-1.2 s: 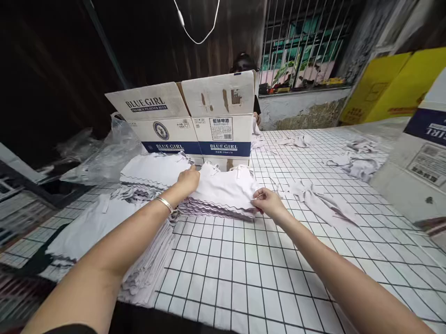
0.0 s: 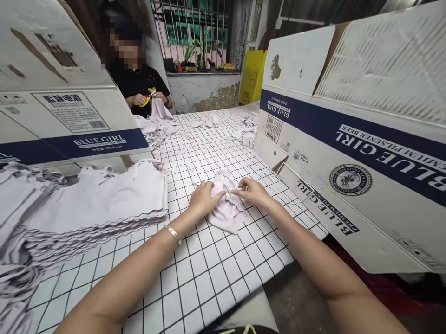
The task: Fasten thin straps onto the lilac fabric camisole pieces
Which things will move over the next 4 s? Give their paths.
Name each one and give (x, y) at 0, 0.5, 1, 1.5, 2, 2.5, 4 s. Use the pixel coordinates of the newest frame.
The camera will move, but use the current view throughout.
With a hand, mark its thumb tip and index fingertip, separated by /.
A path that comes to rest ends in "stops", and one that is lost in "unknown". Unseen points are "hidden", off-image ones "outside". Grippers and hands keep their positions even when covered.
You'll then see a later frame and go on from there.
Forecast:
lilac camisole: (226, 204) (231, 206) (228, 203) (231, 209) (238, 182) (235, 222) (252, 188)
left hand: (222, 193)/(216, 189) (205, 194)/(199, 188) (212, 174)/(213, 177) (206, 192)/(202, 186) (192, 186)/(194, 177) (219, 207)/(217, 201) (170, 160)/(169, 157)
right hand: (231, 194)/(238, 191) (252, 186)/(255, 188) (235, 188)/(232, 180) (259, 210)/(253, 201) (282, 187)/(283, 174) (255, 204)/(254, 199) (328, 172)/(324, 171)

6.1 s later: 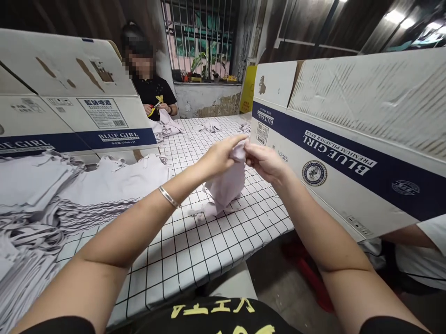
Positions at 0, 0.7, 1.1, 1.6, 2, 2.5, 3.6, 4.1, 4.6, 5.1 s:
lilac camisole: (226, 181) (231, 163) (223, 135) (221, 207) (227, 204) (226, 186) (219, 230) (216, 230) (203, 239) (214, 232)
left hand: (240, 161)/(251, 143) (195, 146)/(192, 144) (190, 133)/(193, 134) (198, 225)/(194, 225) (188, 215)/(191, 210) (186, 176)/(188, 173) (210, 280)/(217, 246) (211, 285)/(219, 247) (189, 205)/(204, 211) (199, 203)/(203, 202)
right hand: (245, 143)/(243, 151) (261, 148)/(263, 147) (251, 143)/(258, 141) (247, 215)/(248, 216) (261, 215)/(265, 216) (262, 171)/(264, 172) (210, 198)/(219, 205) (193, 170)/(194, 171) (193, 227)/(191, 226) (199, 239)/(201, 230)

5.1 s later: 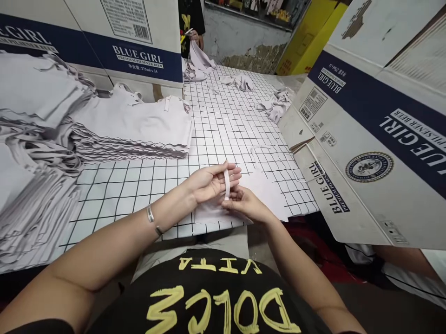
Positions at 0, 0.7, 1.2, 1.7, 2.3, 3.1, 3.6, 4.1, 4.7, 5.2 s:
left hand: (229, 166)/(234, 166) (227, 189)/(225, 189) (230, 187)/(227, 190) (230, 188)/(225, 192) (230, 189)/(226, 192) (229, 188)/(224, 193) (230, 188)/(225, 193) (230, 188)/(224, 193) (224, 211)/(230, 191) (218, 239)/(223, 205)
right hand: (223, 201)/(224, 194) (238, 175)/(239, 173) (232, 181)/(235, 175) (227, 184)/(231, 180) (227, 184)/(234, 180) (226, 186)/(233, 182) (228, 185)/(234, 180) (228, 187)/(232, 183) (226, 166)/(226, 168) (202, 154)/(207, 151)

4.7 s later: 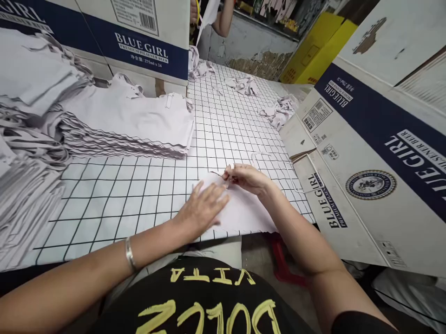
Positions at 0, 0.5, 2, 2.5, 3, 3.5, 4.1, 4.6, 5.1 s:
left hand: (221, 219)/(229, 198) (213, 249)/(220, 212) (270, 148)/(267, 153) (263, 144)/(266, 142) (295, 165)/(280, 168) (274, 172)/(273, 176) (255, 194)/(249, 192) (270, 180)/(274, 183) (274, 177)/(274, 181)
right hand: (227, 172)/(226, 173) (201, 157)/(207, 154) (247, 197)/(248, 194) (247, 198)/(248, 194) (296, 164)/(273, 165) (286, 192)/(278, 196) (281, 180)/(274, 183) (275, 200)/(268, 193) (275, 197)/(273, 194)

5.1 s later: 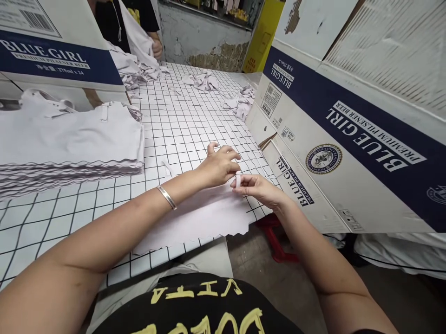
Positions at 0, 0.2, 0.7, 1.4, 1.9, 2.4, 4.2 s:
lilac camisole: (195, 216) (195, 214) (195, 211) (196, 211) (195, 210) (194, 209) (81, 132)
left hand: (235, 170)/(237, 174) (223, 180)/(220, 180) (217, 198)/(215, 199) (219, 197)/(215, 201) (219, 197)/(215, 201) (218, 233)/(221, 220) (20, 114)/(14, 107)
right hand: (236, 192)/(235, 189) (235, 184)/(234, 182) (232, 182)/(233, 182) (216, 194)/(217, 194) (222, 194)/(223, 197) (217, 166)/(218, 169) (125, 136)/(137, 129)

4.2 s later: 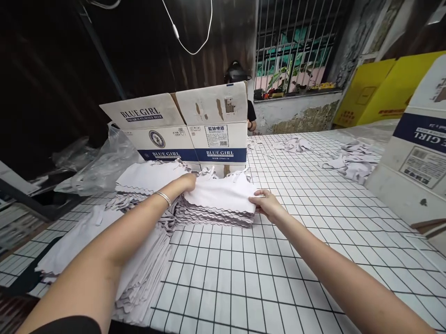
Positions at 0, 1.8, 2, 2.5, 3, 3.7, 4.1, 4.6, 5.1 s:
lilac camisole: (222, 191) (211, 191) stops
lilac camisole: hidden (350, 209) (357, 274) (349, 278) (343, 285) (384, 298) (360, 265) (363, 259) (333, 291)
right hand: (249, 198)/(256, 194) (351, 253)/(340, 240) outside (318, 282)/(326, 284) (320, 255)/(323, 262) (414, 267)/(382, 247) (398, 262)/(393, 249) outside (359, 313)/(367, 302)

